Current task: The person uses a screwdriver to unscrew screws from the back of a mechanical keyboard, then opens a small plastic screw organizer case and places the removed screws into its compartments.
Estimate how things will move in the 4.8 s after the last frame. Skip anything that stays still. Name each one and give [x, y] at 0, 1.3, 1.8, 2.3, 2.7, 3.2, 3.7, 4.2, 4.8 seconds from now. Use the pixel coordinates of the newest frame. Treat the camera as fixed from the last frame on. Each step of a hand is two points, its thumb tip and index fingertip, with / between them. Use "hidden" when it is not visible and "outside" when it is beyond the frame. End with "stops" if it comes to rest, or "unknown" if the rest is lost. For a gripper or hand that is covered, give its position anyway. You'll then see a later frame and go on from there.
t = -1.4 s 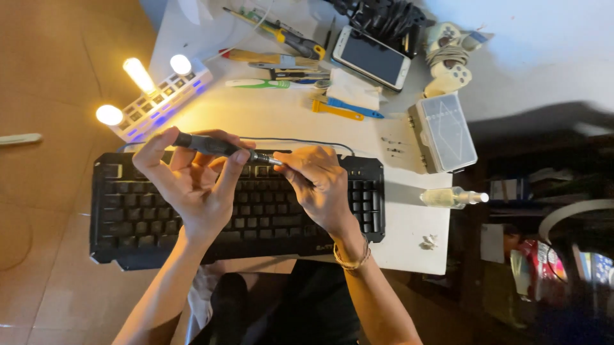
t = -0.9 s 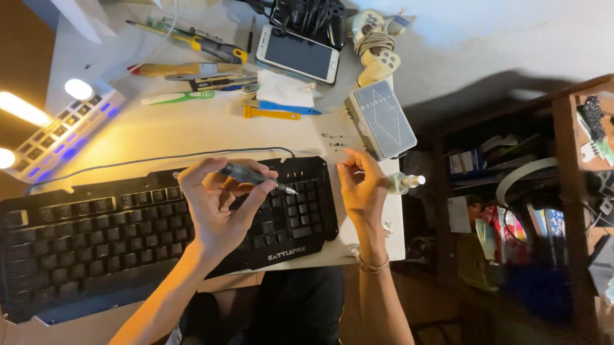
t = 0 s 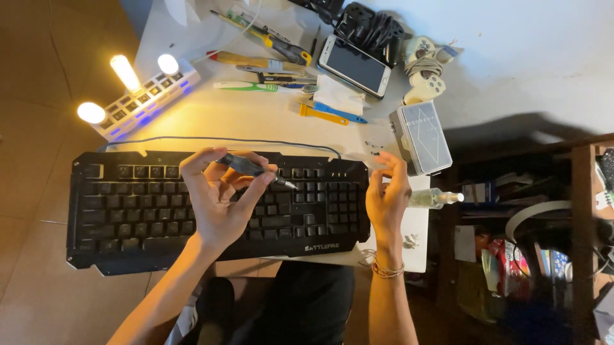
dark precision screwdriver: [253, 170] [65, 169] [67, 170] [71, 172] [67, 174] [65, 175] [64, 175] [73, 176] [116, 174]
left hand: [270, 179]/[223, 147] [92, 170]/outside [97, 174]/[8, 161] [100, 176]/[12, 165] [95, 176]/[9, 164] [97, 177]/[11, 167] [93, 176]/[5, 167] [104, 178]/[18, 168] [145, 171]/[131, 179]
right hand: [379, 174]/[380, 155] [165, 173]/[149, 164] [165, 176]/[148, 164] [164, 176]/[150, 165] stops

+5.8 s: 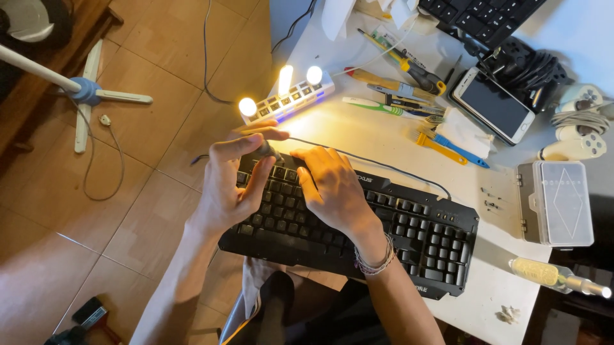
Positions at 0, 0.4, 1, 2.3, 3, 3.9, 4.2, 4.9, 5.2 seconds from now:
dark precision screwdriver: [266, 149] [267, 157] [265, 147] [255, 139] [399, 206] [370, 219] [403, 246] [445, 243] [478, 220]
left hand: [276, 157]/[263, 141] [288, 164]/[254, 147] [282, 155]/[258, 135] [270, 150]/[212, 130] [407, 219]/[376, 192] [353, 213]/[339, 175] [374, 250]/[373, 241] [435, 185]/[431, 192] [424, 165]/[424, 165]
right hand: [298, 167]/[290, 153] [297, 169]/[288, 153] [297, 169]/[289, 154] [320, 168]/[317, 154] [497, 216]/[499, 210] [384, 235]/[385, 222] [411, 233]/[394, 236] [450, 229]/[426, 232] [481, 209]/[456, 207]

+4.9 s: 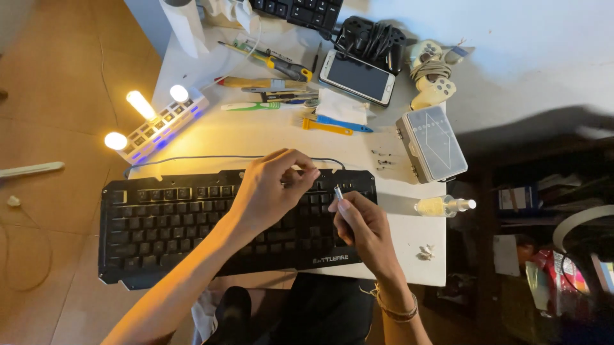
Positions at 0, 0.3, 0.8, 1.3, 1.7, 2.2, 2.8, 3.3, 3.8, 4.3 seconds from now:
dark precision screwdriver: [345, 216] [368, 185] [439, 226] [487, 187] [477, 184] [483, 173] [473, 168] [476, 167] [487, 162] [449, 181]
small metal screwdriver bit: hidden hidden hidden hidden hidden hidden hidden hidden [447, 129] [408, 153]
left hand: [313, 169]/[311, 176] [317, 151]/[316, 151] [386, 168]/[390, 163] [414, 145]/[432, 145] [413, 144]/[434, 141] [432, 93]/[464, 68] [401, 137]/[404, 139] [398, 126]/[404, 135] [452, 126]/[445, 125] [396, 151]/[403, 150]
right hand: [344, 202]/[329, 211] [366, 174]/[349, 179] [444, 194]/[429, 216] [451, 182]/[472, 159] [443, 184]/[477, 147] [449, 180]/[481, 138] [454, 156]/[442, 152] [460, 157]/[446, 153] [479, 152]/[458, 143] [433, 174]/[408, 150]

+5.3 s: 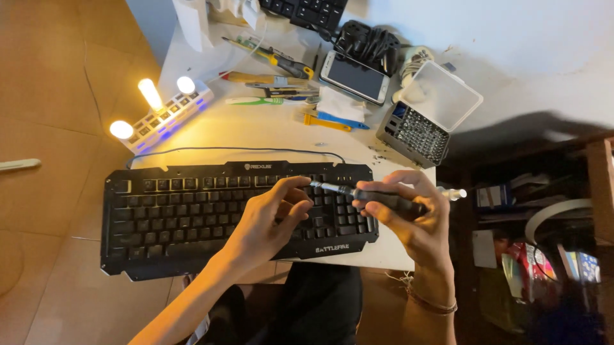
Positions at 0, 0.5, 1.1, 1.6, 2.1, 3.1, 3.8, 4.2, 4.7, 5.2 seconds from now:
dark precision screwdriver: [376, 198] [429, 166] [413, 157] [407, 159] [425, 169] [399, 185] [394, 182] [392, 182] [395, 181] [516, 165]
small metal screwdriver bit: [316, 184] [389, 174] [381, 169] [378, 168] [366, 148] hidden hidden hidden hidden hidden
left hand: [305, 202]/[309, 182] [319, 213]/[327, 205] [318, 213]/[323, 213] [317, 214]/[320, 214] [321, 222]/[322, 193] [425, 111]/[427, 110] [408, 129]/[409, 135] [408, 128]/[408, 136] [390, 139]/[407, 139] [381, 151]/[396, 141]
right hand: [371, 203]/[385, 186] [443, 156]/[437, 158] [412, 148]/[408, 156] [403, 170]/[390, 160] [423, 183]/[423, 165] [391, 197]/[405, 189] [387, 192]/[398, 185] [386, 192]/[399, 185] [388, 192]/[400, 185] [501, 186]/[525, 158]

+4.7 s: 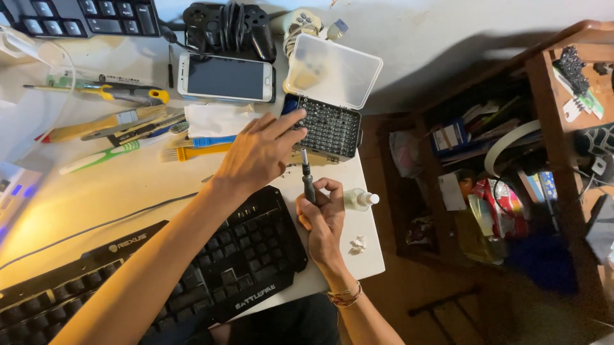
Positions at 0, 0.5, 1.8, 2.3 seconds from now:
dark precision screwdriver: [308, 184] [403, 160] [356, 165] [355, 172]
left hand: [284, 139]/[303, 134] [282, 153]/[297, 135] [305, 144]/[306, 131] [302, 130]/[306, 121]
right hand: [302, 200]/[315, 185] [392, 191]/[412, 148] [358, 160]/[359, 173] [361, 159]/[363, 177]

